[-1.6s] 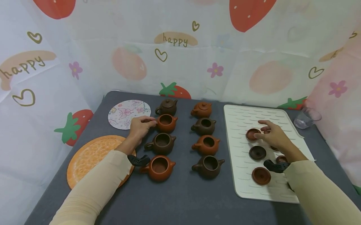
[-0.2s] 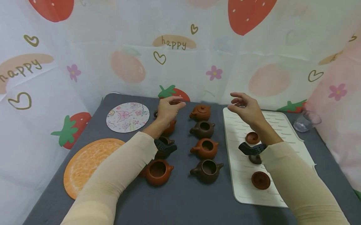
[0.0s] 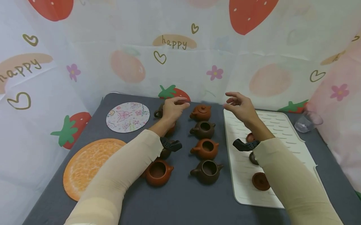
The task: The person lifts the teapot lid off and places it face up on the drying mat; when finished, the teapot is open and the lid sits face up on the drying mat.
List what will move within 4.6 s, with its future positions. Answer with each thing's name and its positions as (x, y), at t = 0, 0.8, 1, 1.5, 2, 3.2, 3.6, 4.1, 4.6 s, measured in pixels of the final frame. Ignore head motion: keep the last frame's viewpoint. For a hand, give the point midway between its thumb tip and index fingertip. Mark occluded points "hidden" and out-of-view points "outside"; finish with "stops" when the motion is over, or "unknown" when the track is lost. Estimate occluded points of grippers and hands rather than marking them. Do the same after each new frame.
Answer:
small red-brown clay teapot lid: (202, 109) (202, 109) (201, 108) (201, 108) (203, 106) (210, 104) (215, 102) (227, 104) (243, 106)
left hand: (186, 102) (194, 109) (193, 110) (192, 112) stops
right hand: (219, 100) (203, 106) (200, 106) (199, 108) (201, 106) (206, 101) (211, 102) (222, 104) (236, 107)

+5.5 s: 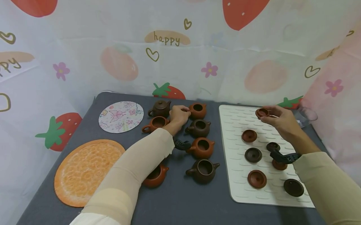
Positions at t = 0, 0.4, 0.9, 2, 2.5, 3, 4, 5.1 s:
small red-brown clay teapot lid: (262, 113) (266, 118) (269, 123) (272, 133) stops
left hand: (188, 111) (188, 111) (188, 111) (188, 111) (188, 111) (187, 110) (179, 97) (155, 99)
right hand: (253, 113) (256, 117) (260, 121) (263, 131) (264, 131) (266, 126) (263, 111) (238, 100)

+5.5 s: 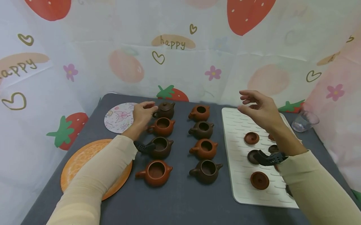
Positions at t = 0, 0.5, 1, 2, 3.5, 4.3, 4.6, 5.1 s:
right hand: (233, 100) (217, 97) (198, 95) (172, 98) (162, 104) (168, 103) (169, 99) (168, 98)

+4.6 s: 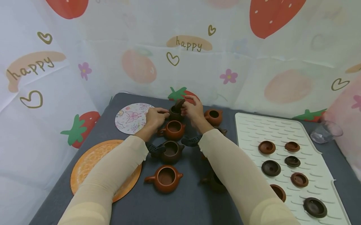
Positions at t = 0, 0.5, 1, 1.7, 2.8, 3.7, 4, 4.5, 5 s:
dark brown clay teapot lid: (180, 104) (182, 103) (184, 102) (190, 103) (216, 106) (249, 108) (255, 111) (258, 116) (260, 124)
right hand: (181, 102) (181, 100) (180, 102) (186, 104) (211, 107) (241, 108) (247, 110) (250, 115) (252, 122)

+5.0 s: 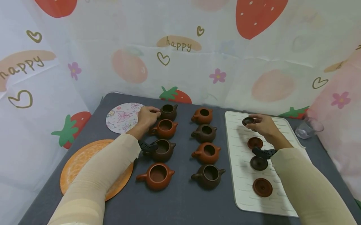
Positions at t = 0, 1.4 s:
dark brown clay teapot lid: (249, 122) (248, 131)
right hand: (241, 119) (241, 128)

